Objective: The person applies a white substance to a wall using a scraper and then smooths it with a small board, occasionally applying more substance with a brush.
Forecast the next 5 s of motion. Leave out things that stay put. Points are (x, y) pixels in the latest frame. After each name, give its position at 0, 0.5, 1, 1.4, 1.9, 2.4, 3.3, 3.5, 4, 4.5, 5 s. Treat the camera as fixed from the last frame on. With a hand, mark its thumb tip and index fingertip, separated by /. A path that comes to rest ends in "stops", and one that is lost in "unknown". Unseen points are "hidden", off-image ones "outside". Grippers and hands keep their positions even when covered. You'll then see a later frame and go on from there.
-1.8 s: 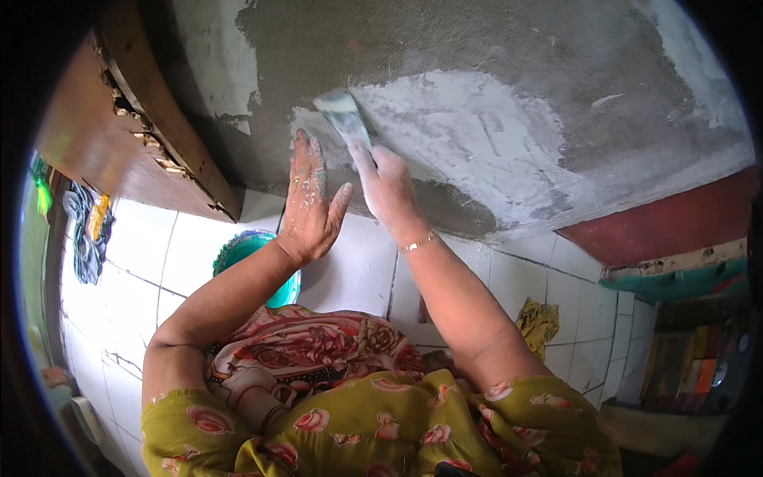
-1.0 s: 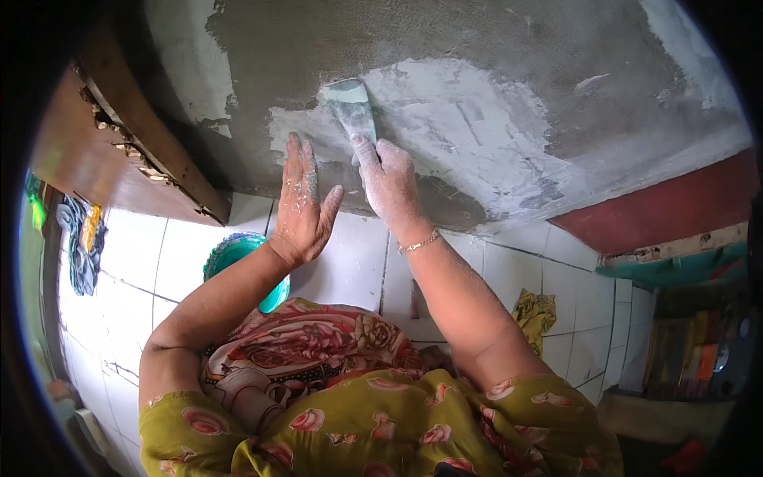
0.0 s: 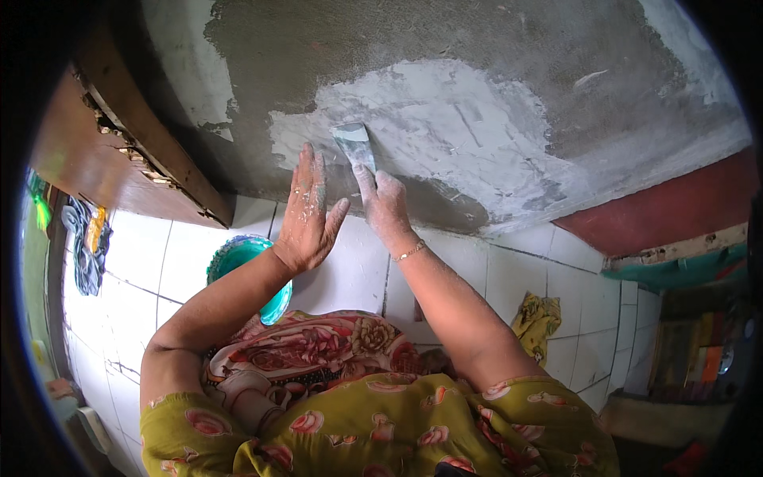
metal putty scraper: (356, 149) (358, 170) (391, 195) (396, 194) (409, 186) (427, 171) (428, 97) (436, 161) (423, 149) (408, 132) (503, 204)
right hand: (362, 177)/(368, 192) (357, 187)/(363, 202) (385, 204)/(389, 227) (388, 201)/(393, 219) (406, 193)/(403, 219) (424, 183)/(418, 212) (423, 129)/(419, 168) (427, 170)/(426, 198) (411, 158)/(410, 185) (403, 150)/(403, 179) (503, 212)/(496, 236)

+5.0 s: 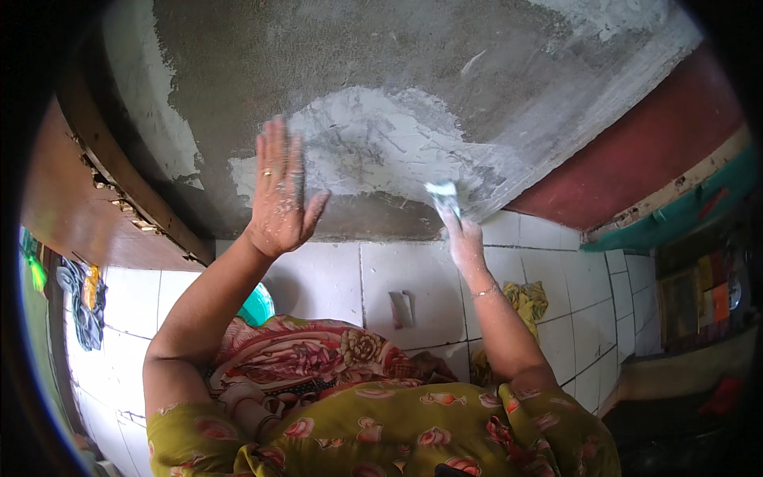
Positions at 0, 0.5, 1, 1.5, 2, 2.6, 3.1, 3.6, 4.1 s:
metal putty scraper: (446, 199) (430, 164) (444, 159) (446, 155) (464, 159) (458, 163) (415, 142) (372, 126) (341, 121)
left hand: (324, 191)/(299, 133) (345, 182)/(324, 124) (351, 184)/(327, 126) (343, 183)/(318, 127) (344, 183)/(316, 127) unknown
right hand: (446, 207)/(447, 230) (428, 175)/(436, 196) (440, 168)/(448, 191) (442, 162)/(453, 187) (458, 166)/(467, 191) (452, 168)/(461, 195) (416, 154)/(427, 181) (381, 143)/(390, 169) (357, 140)/(366, 166)

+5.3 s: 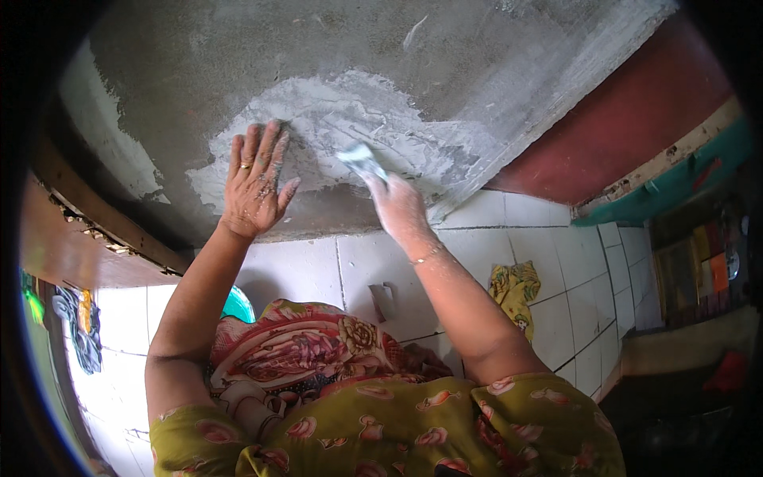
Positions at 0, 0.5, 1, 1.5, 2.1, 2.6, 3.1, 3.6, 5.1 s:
metal putty scraper: (364, 163) (421, 189) (402, 196) (379, 194) (359, 180) (370, 178) (372, 185) (356, 181) (269, 188)
left hand: (297, 180)/(283, 132) (278, 193)/(235, 162) (275, 200)/(238, 163) unknown
right hand: (375, 179)/(388, 191) (421, 197)/(437, 207) (394, 201)/(411, 214) (376, 200)/(396, 214) (362, 191)/(384, 204) (368, 189)/(389, 207) (364, 193)/(383, 208) (348, 187)/(366, 204) (266, 198)/(283, 214)

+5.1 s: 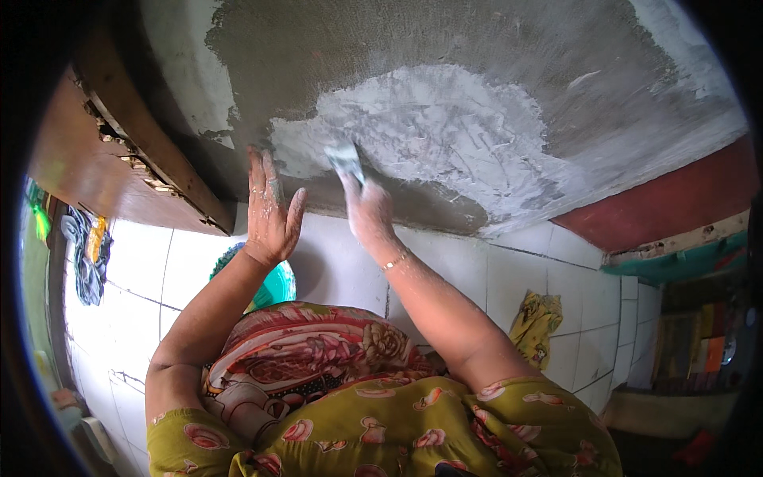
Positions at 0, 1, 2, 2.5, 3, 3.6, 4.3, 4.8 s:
metal putty scraper: (347, 162) (282, 150) (353, 88) (425, 116) (469, 255) (437, 271) (454, 283) (497, 275)
small teal bucket: (258, 280) (258, 280) (258, 280) (258, 280) (258, 280) (258, 280) (379, 277) (398, 277)
paintbrush with red-tipped handle: hidden hidden (247, 299) (247, 299) (247, 299) (247, 299) (351, 286) (373, 272)
small reddish piece of sandpaper: (430, 302) (430, 302) (430, 302) (430, 302) (430, 302) (430, 302) (445, 307) (485, 279)
right hand: (344, 172)/(353, 193) (287, 167)/(297, 186) (344, 119)/(342, 143) (418, 134)/(404, 164) (476, 279)/(474, 262) (439, 289)/(448, 288) (443, 304)/(451, 300) (489, 274)/(491, 275)

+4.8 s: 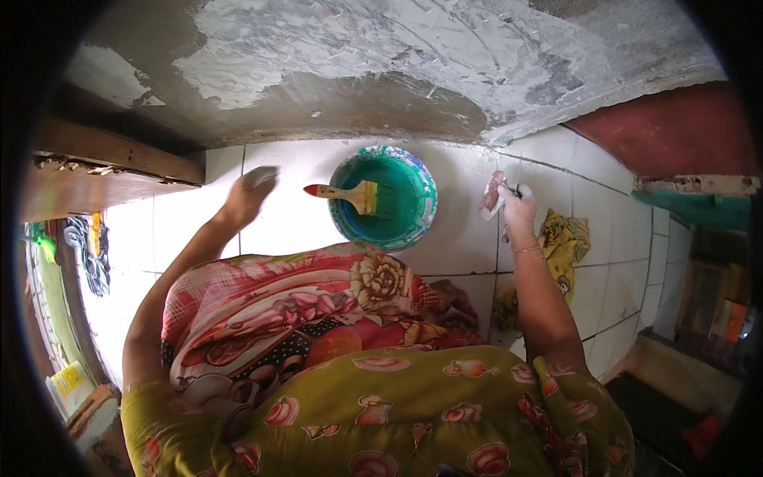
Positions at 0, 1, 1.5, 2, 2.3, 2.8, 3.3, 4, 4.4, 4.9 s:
metal putty scraper: (510, 191) (497, 196) (477, 192) (478, 199) (652, 376) hidden (442, 313) (405, 251) stops
small reddish piece of sandpaper: (492, 196) (481, 200) (462, 187) (472, 181) (591, 207) (631, 328) (509, 233) (482, 268) (494, 216) outside
left hand: (272, 181)/(273, 170) (191, 313)/(198, 322) (196, 300)/(204, 307) (186, 272)/(192, 277) (187, 260)/(193, 264) (196, 239)/(202, 243) (194, 226)/(199, 230) (167, 227)/(172, 230) (256, 193)/(253, 171) (298, 210)/(294, 195)
right hand: (501, 189)/(504, 191) (491, 191)/(494, 200) (473, 183)/(473, 189) (505, 174)/(498, 183) (604, 208)/(603, 203) (649, 305)/(633, 313) (537, 236)/(550, 246) (482, 265)/(484, 271) (490, 199)/(511, 205) outside

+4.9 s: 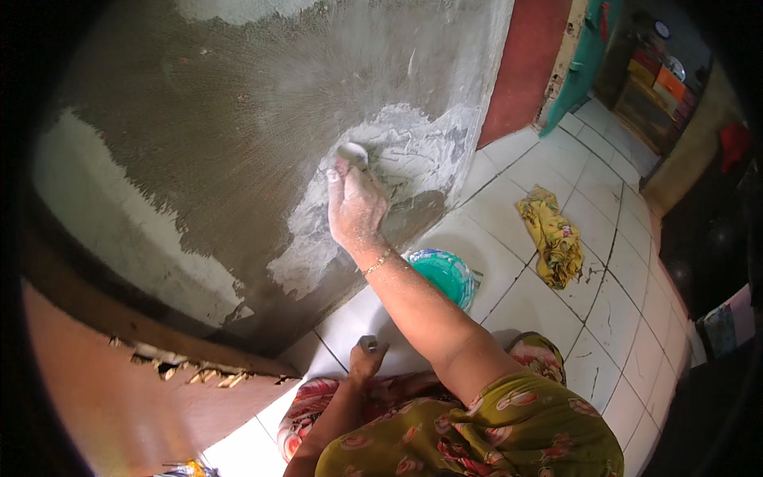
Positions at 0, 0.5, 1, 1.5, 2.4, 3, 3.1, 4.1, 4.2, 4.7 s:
small teal bucket: (441, 280) (441, 280) (441, 280) (441, 280) (429, 290) (417, 347) (410, 347) (410, 349) (409, 350) (415, 355)
paintbrush with red-tipped handle: (417, 299) (417, 299) (417, 299) (417, 299) (419, 302) (403, 348) (397, 349) (396, 349) (396, 349) (402, 354)
small reddish piece of sandpaper: (351, 157) (403, 134) (481, 133) (449, 109) (425, 125) (456, 113) (426, 112) (393, 124) (383, 139) (446, 156)
left hand: (386, 343)/(372, 339) (390, 337)/(379, 327) (389, 337)/(380, 326) (383, 337)/(374, 326) (401, 315)/(404, 311) (383, 343)/(384, 338) (377, 344)/(375, 340) (374, 342)/(369, 340) (375, 344)/(370, 341) (381, 344)/(378, 339)
right hand: (346, 163)/(352, 167) (407, 140)/(401, 143) (470, 113)/(462, 128) (451, 102)/(440, 113) (419, 121)/(420, 130) (446, 106)/(434, 123) (418, 109)/(407, 128) (393, 121)/(386, 138) (397, 134)/(390, 148) (442, 150)/(434, 158)

